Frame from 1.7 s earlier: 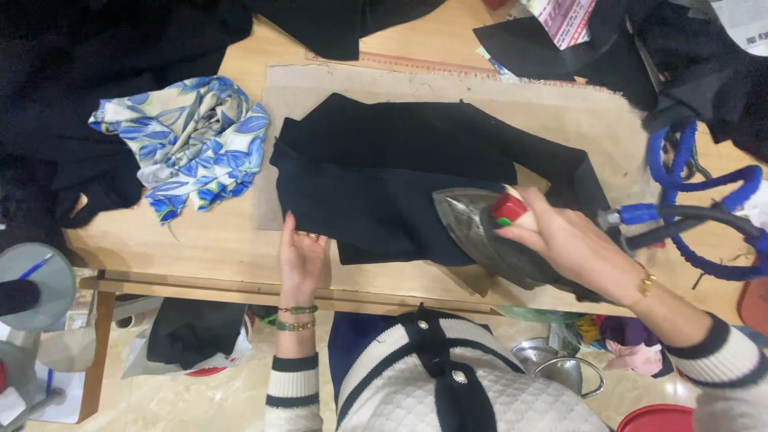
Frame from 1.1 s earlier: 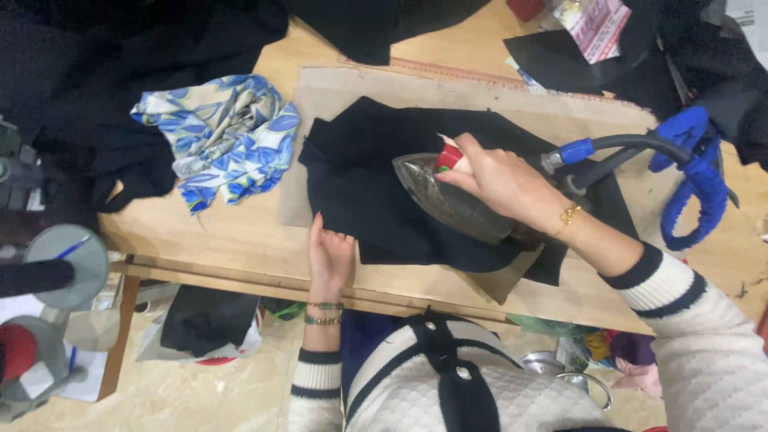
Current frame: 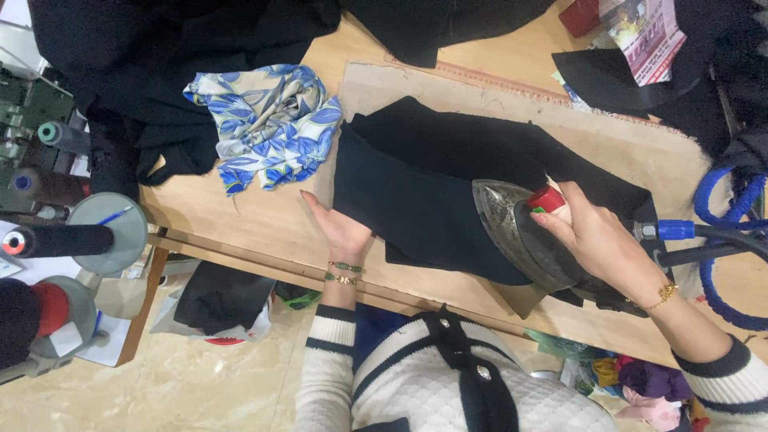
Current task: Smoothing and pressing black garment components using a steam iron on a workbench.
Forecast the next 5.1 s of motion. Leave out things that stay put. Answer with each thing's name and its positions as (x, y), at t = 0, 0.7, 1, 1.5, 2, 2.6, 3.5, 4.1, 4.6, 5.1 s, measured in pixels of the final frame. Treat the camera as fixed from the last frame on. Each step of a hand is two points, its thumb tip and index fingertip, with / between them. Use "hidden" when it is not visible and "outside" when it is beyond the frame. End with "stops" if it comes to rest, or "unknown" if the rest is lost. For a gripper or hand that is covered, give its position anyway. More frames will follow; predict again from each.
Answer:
steam iron: (538, 238) (532, 232) (531, 231) (577, 266) (655, 353) (674, 383) (675, 353) (640, 327) (566, 246) (537, 211)
black garment piece: (450, 216) (451, 211) (452, 210) (466, 211) (482, 199) (503, 198) (582, 198) (553, 209) (507, 231) (507, 231)
left hand: (302, 192)/(352, 164) (315, 181)/(353, 162) (330, 186)/(350, 171) (349, 208)/(327, 206) (558, 193)/(567, 178) (660, 216)/(656, 209) (460, 204)/(485, 183) (432, 205)/(435, 205) (482, 199)/(496, 174) (466, 186)/(466, 166)
right hand: (537, 220)/(552, 201) (527, 204)/(538, 188) (525, 203)/(539, 183) (575, 255)/(587, 237) (673, 349)/(673, 315) (703, 381)/(704, 358) (699, 356)/(699, 321) (661, 328)/(670, 290) (560, 226)/(576, 205) (531, 180)/(551, 164)

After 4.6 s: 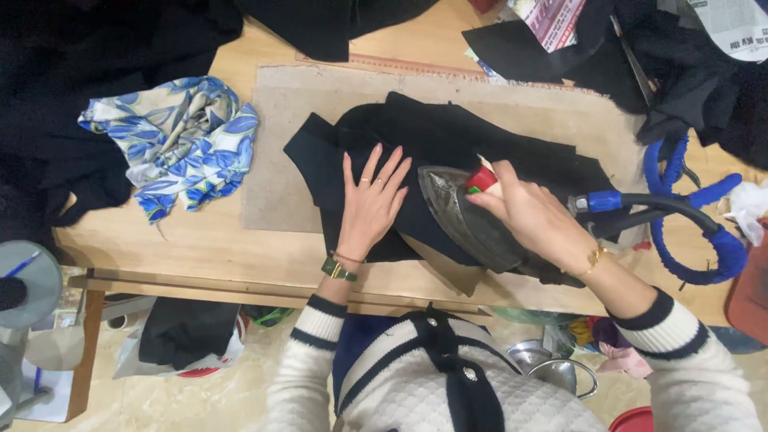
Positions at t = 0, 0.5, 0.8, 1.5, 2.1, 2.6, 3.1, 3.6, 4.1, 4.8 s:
steam iron: (482, 218) (452, 188) (441, 171) (477, 199) (443, 189) (429, 180) stops
black garment piece: (426, 210) (426, 210) (426, 210) (426, 210) (426, 210) (426, 210) (421, 224) (419, 226) stops
left hand: (405, 185)/(414, 158) (391, 174)/(387, 154) (384, 178)/(378, 159) (403, 172)/(396, 153) (355, 162)/(370, 149) (365, 237)/(369, 226) (337, 186)/(346, 206) (333, 161)/(316, 157) (329, 164)/(316, 153) (327, 156)/(316, 153)
right hand: (471, 199)/(488, 177) (438, 159)/(459, 140) (425, 129)/(449, 115) (466, 175)/(486, 154) (427, 168)/(441, 143) (409, 155)/(425, 129) stops

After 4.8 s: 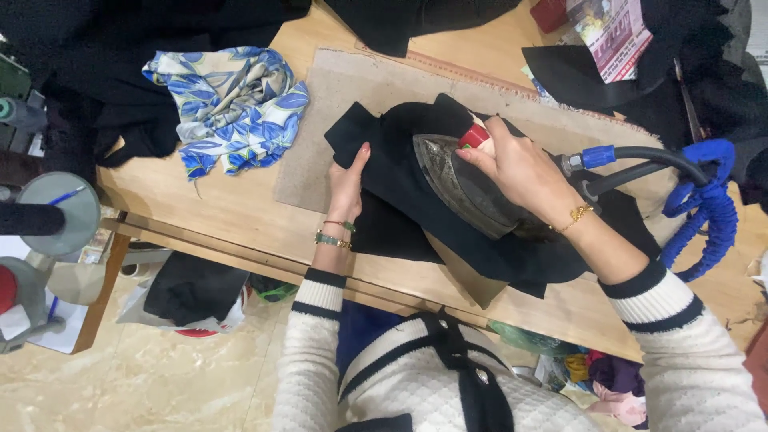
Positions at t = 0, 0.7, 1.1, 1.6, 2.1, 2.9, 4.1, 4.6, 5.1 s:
steam iron: (472, 186) (523, 232) (503, 215) (500, 213) (502, 212) (498, 208) (602, 351) (617, 373) (614, 368)
black garment piece: (446, 226) (452, 192) (438, 199) (435, 195) (436, 192) (446, 201) (484, 197) (544, 211) (554, 208)
left hand: (371, 143)/(359, 138) (344, 154)/(344, 152) (381, 172)/(380, 169) (367, 156)/(379, 152) (388, 148)/(381, 144) (365, 155)/(367, 151) (571, 217)/(565, 198) (657, 253)/(652, 261) (448, 115)/(405, 121)
right hand: (461, 154)/(480, 136) (517, 215)/(534, 198) (498, 198)/(512, 178) (494, 195)/(510, 175) (494, 194)/(509, 176) (489, 189)/(504, 172) (612, 356)/(621, 327) (624, 377)/(634, 353) (627, 368)/(631, 333)

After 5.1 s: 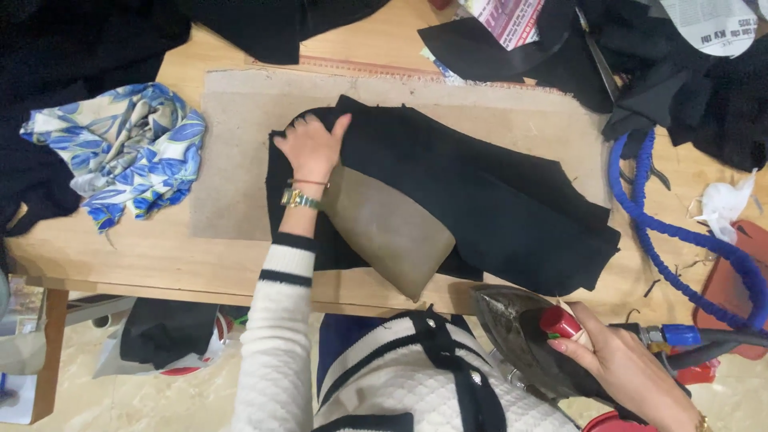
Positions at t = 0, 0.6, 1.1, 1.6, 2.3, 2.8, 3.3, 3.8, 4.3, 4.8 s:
steam iron: (546, 342) (492, 304) (370, 219) (339, 180) (353, 191) (363, 203) (361, 203) (351, 199) (362, 209) (397, 236)
black garment piece: (462, 192) (426, 186) (400, 167) (409, 237) (424, 244) (435, 253) (441, 252) (435, 251) (422, 257) (380, 177)
left hand: (350, 115)/(312, 129) (276, 160)/(273, 175) (272, 168)/(271, 174) (271, 173)/(257, 166) (282, 161)/(254, 153) (269, 149)/(276, 140) (262, 148)/(274, 142) (259, 155)/(264, 146) (246, 162)/(241, 151) (258, 163)/(252, 151)
right hand: (555, 341)/(561, 303) (504, 306)/(514, 272) (358, 201)/(384, 174) (310, 144)/(343, 126) (331, 158)/(363, 138) (342, 175)/(374, 157) (341, 175)/(373, 156) (327, 168)/(357, 149) (343, 184)/(372, 163) (387, 220)/(414, 200)

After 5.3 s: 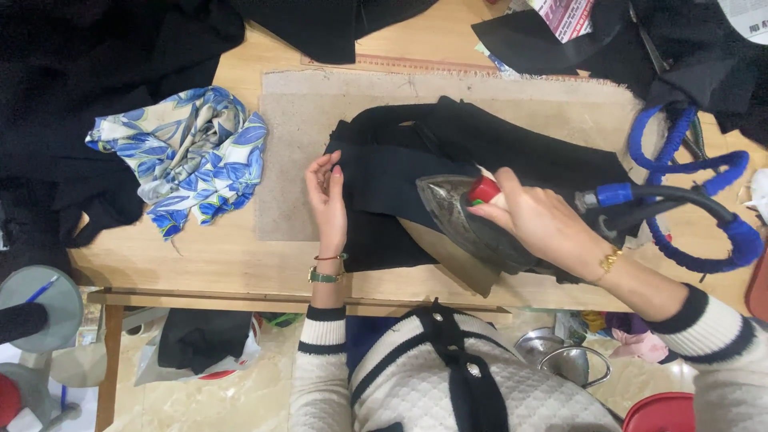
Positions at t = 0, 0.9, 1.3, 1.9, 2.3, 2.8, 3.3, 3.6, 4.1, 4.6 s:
steam iron: (480, 223) (455, 227) (575, 304) (631, 331) (638, 341) (633, 330) (614, 329) (578, 292) (460, 198) (431, 165)
black garment piece: (462, 166) (482, 168) (512, 196) (501, 185) (544, 178) (571, 200) (561, 207) (513, 227) stops
left hand: (338, 168)/(330, 157) (352, 166)/(343, 155) (494, 176)/(498, 160) (581, 187)/(590, 193) (619, 198)/(614, 180) (430, 158)/(449, 159) (431, 202)/(431, 205) (425, 207)/(416, 183) (396, 190)/(389, 161) (390, 195)/(380, 166)
right hand: (473, 210)/(492, 189) (445, 234)/(460, 196) (586, 297)/(611, 290) (646, 329)/(648, 310) (653, 339)/(667, 327) (649, 334)/(654, 308) (633, 336)/(642, 311) (600, 294)/(606, 263) (447, 173)/(465, 162) (419, 118)/(445, 117)

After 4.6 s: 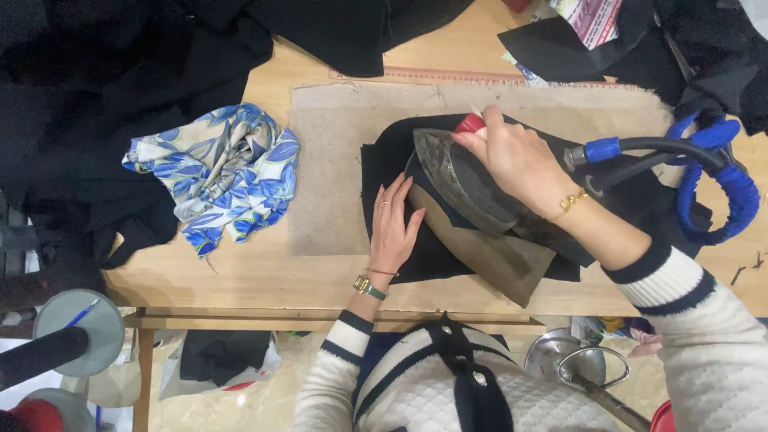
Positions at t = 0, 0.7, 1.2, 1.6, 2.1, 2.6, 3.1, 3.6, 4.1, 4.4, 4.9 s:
steam iron: (470, 180) (467, 168) (473, 169) (487, 180) (494, 185) (493, 184) (494, 181) (525, 207) (668, 318) (722, 321) (753, 294)
black garment piece: (546, 228) (546, 228) (546, 228) (546, 228) (546, 228) (546, 228) (546, 228) (546, 228) (546, 228) (600, 215) (602, 216)
left hand: (423, 208)/(411, 179) (458, 238)/(453, 213) (460, 233)/(453, 209) (465, 237)/(459, 209) (468, 241)/(462, 213) (466, 240)/(463, 217) (466, 238)/(465, 215) (465, 240)/(463, 216) (542, 275)/(563, 250) (562, 268)/(578, 254) (587, 262)/(596, 237)
right hand: (459, 135)/(483, 132) (447, 118)/(469, 104) (449, 120)/(472, 113) (470, 134)/(497, 126) (472, 146)/(496, 129) (474, 162)/(492, 128) (475, 151)/(487, 124) (523, 191)/(534, 159) (676, 318)/(688, 281) (738, 318)/(754, 294) outside

